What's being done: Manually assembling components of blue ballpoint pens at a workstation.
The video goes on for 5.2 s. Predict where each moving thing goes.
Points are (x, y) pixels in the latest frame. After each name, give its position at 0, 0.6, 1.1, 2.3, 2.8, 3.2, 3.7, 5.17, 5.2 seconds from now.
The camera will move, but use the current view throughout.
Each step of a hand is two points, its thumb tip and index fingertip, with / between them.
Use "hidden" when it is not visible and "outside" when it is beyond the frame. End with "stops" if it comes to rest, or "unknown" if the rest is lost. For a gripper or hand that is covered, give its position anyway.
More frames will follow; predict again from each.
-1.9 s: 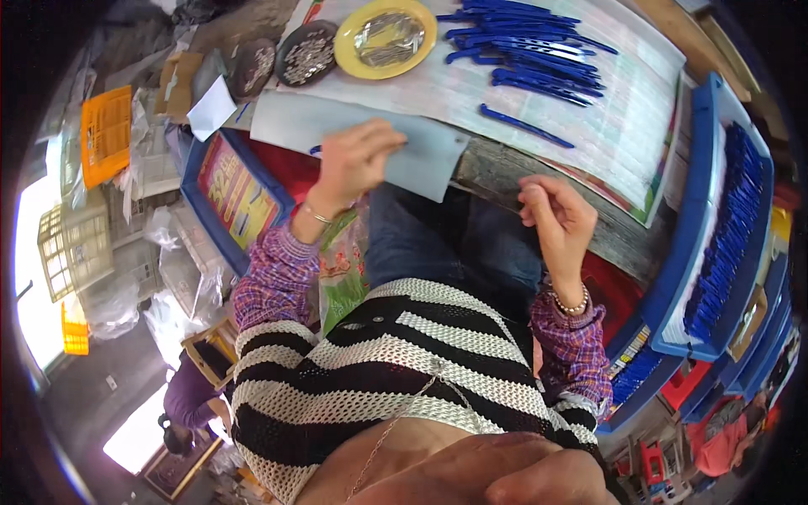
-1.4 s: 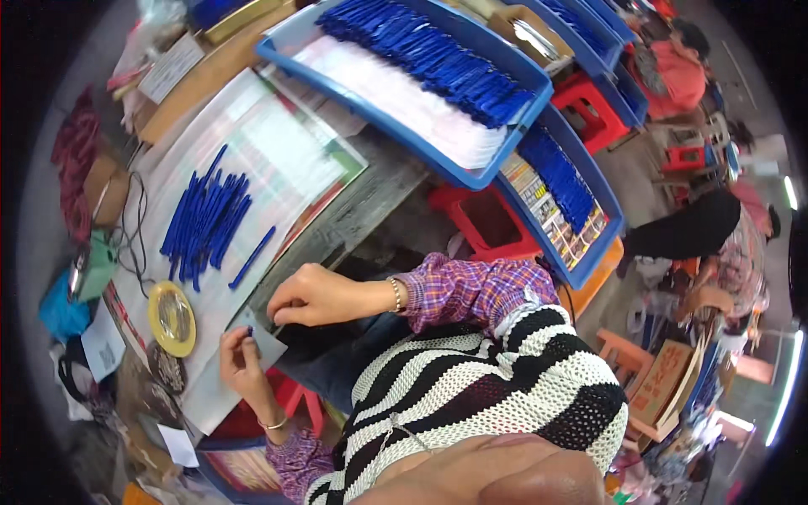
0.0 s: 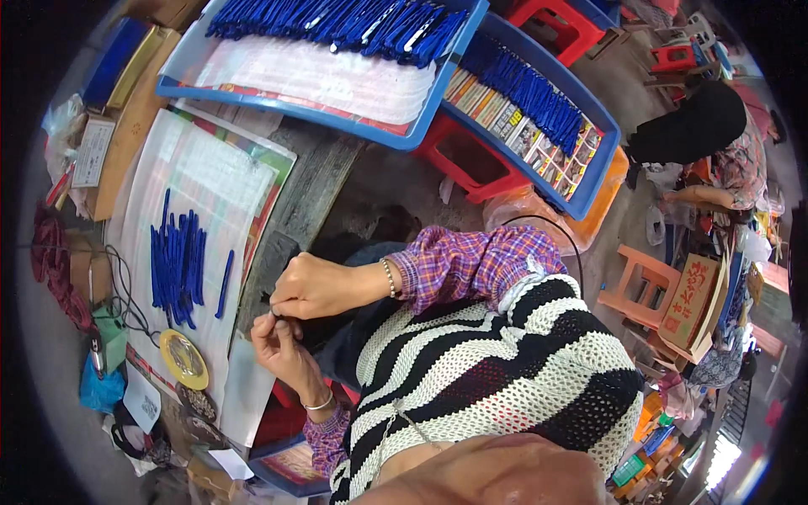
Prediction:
blue plastic pen part: (274, 316) (290, 310) (302, 322) (312, 315) stops
left hand: (280, 320)/(276, 320) (290, 317)/(281, 307) (294, 323)/(280, 311) (304, 329)/(279, 321) (306, 329)/(280, 323) (307, 329)/(282, 322) (308, 327)/(282, 323) (310, 326)/(300, 315) (313, 326)/(306, 314)
right hand: (282, 313)/(294, 306) (291, 302)/(286, 301) (282, 293)/(284, 297) (321, 309)/(313, 302) stops

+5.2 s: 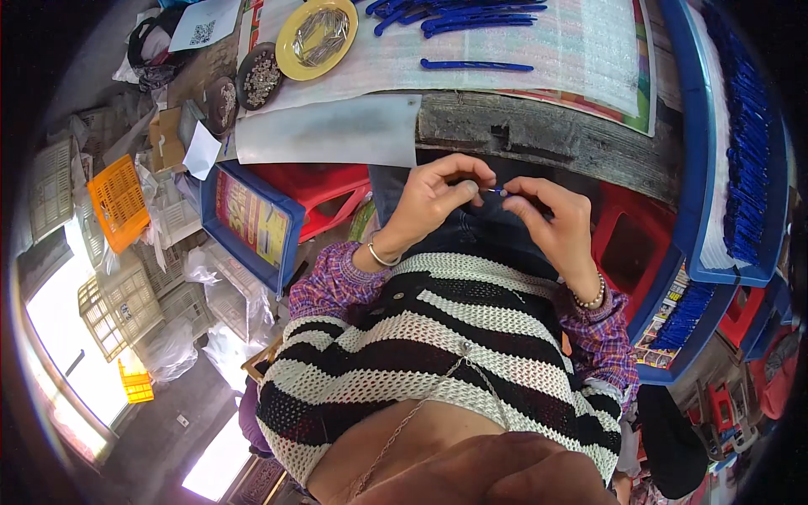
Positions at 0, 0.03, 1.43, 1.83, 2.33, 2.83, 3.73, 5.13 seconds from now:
blue plastic pen part: (500, 192) (502, 192) (513, 191) (537, 194) (610, 250) (659, 348) hidden hidden
left hand: (474, 187)/(484, 172) (475, 189)/(487, 177) (489, 231)/(500, 228) (466, 225)/(474, 218) (454, 210)/(471, 207) (460, 206)/(474, 204) (478, 208)/(491, 204) (402, 191)/(386, 162)
right hand: (512, 200)/(515, 186) (512, 200)/(513, 186) (524, 200)/(521, 191) (548, 206)/(545, 195) (613, 268)/(612, 251) (660, 348)/(664, 345) (701, 346)/(704, 340) (517, 26)/(510, 22)

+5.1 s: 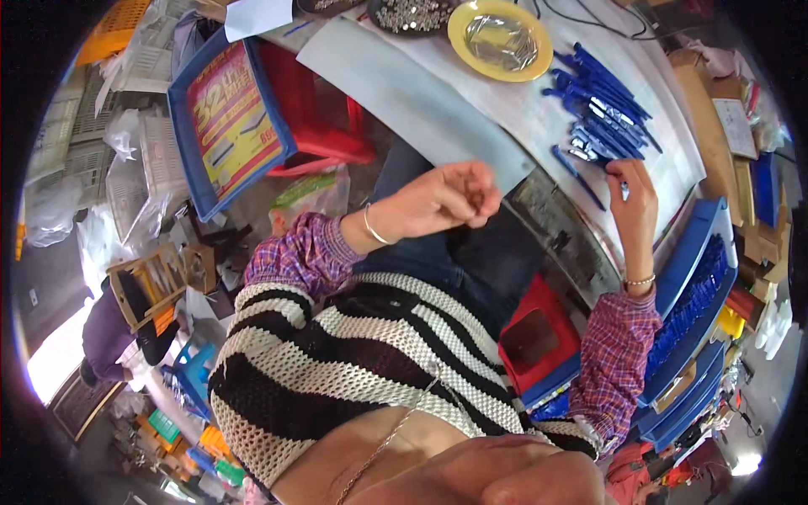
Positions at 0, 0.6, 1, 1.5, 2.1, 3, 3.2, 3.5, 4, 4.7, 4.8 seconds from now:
blue plastic pen part: (578, 177) (578, 177) (578, 177) (578, 177) (578, 177) (571, 176) (586, 192) (628, 234) (635, 241) (524, 235) (524, 236)
left hand: (468, 223)/(479, 193) (500, 228)/(508, 201) (505, 238)/(516, 213) (497, 188)/(511, 182) (493, 182)/(506, 180) (493, 47)/(508, 30) (498, 55)/(508, 42) (499, 55)/(499, 49) (496, 45)/(504, 40) (535, 185)/(545, 179) (537, 193)/(546, 186)
right hand: (616, 175)/(616, 169) (513, 235)/(506, 225) (512, 238)/(502, 230) (517, 243)/(506, 233) (580, 209)/(580, 202) (596, 205)/(599, 200) (605, 218)/(610, 211) (639, 243)/(646, 238) (622, 239)/(627, 230) (520, 252)/(524, 234) (522, 253)/(526, 235)

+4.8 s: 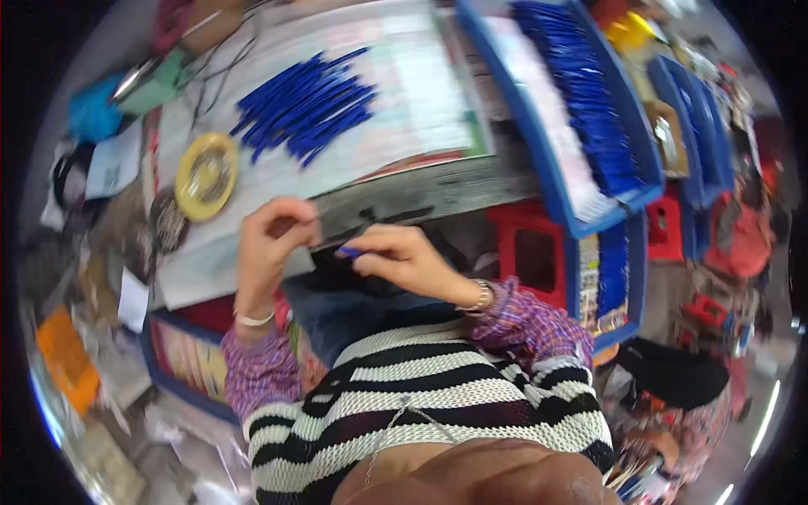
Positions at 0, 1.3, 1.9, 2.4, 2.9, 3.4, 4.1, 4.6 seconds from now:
blue plastic pen part: (348, 252) (349, 252) (357, 251) (373, 244) (368, 259) (379, 253) (379, 256) (374, 263)
left hand: (310, 227)/(308, 216) (347, 232)/(350, 224) (351, 241)/(358, 228) (367, 287)/(373, 275) (373, 291)/(375, 280) unknown
right hand: (360, 264)/(348, 251) (380, 243)/(368, 250) (386, 239)/(372, 248) (400, 229)/(377, 234) (400, 244)/(373, 249) (404, 232)/(379, 242) (402, 233)/(382, 244) (406, 223)/(392, 232)

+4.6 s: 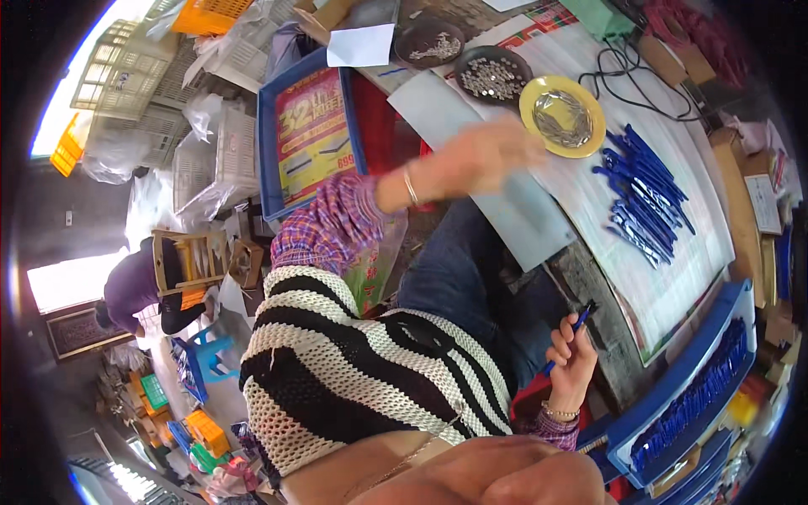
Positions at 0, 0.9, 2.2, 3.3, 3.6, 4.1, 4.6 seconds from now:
blue plastic pen part: (571, 335) (563, 316) (566, 340) (574, 337) (571, 333) (558, 313) (554, 313)
left hand: (515, 166)/(537, 163) (438, 49)/(438, 44) (539, 313)/(543, 311) (532, 321)/(536, 314) (537, 319)/(546, 310) (539, 310)/(549, 302) (541, 316)/(552, 309)
right hand: (585, 327)/(572, 317) (573, 315)/(556, 307) (553, 339)/(558, 333) (549, 334)/(553, 327) (562, 327)/(562, 321) (561, 320)/(563, 313) (561, 318)/(567, 312)

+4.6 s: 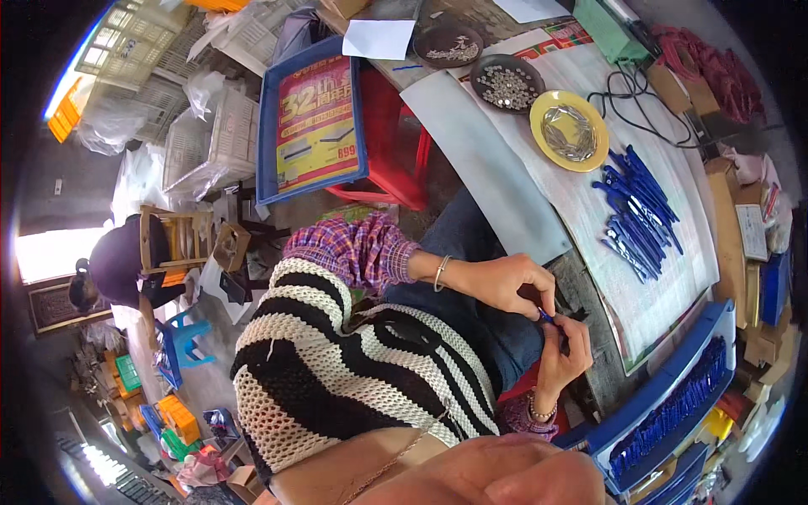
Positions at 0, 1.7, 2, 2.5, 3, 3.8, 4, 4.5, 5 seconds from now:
blue plastic pen part: (547, 318) (480, 194) (521, 213) (557, 276) (570, 297) (566, 295) (562, 298) (566, 293) (568, 289)
left hand: (535, 320)/(546, 314) (474, 199)/(484, 193) (511, 215)/(520, 211) (545, 273)/(555, 269) (562, 294)/(569, 294) (558, 293)/(565, 291) (557, 292)/(564, 295) (557, 290)/(568, 289) (557, 284)/(571, 284)
right hand: (552, 323)/(558, 318) (522, 141)/(523, 134) (551, 236)/(552, 227) (554, 292)/(569, 281) (565, 304)/(580, 297) (565, 302)/(577, 297) (563, 302)/(576, 291) (567, 297)/(574, 288) (571, 295)/(572, 289)

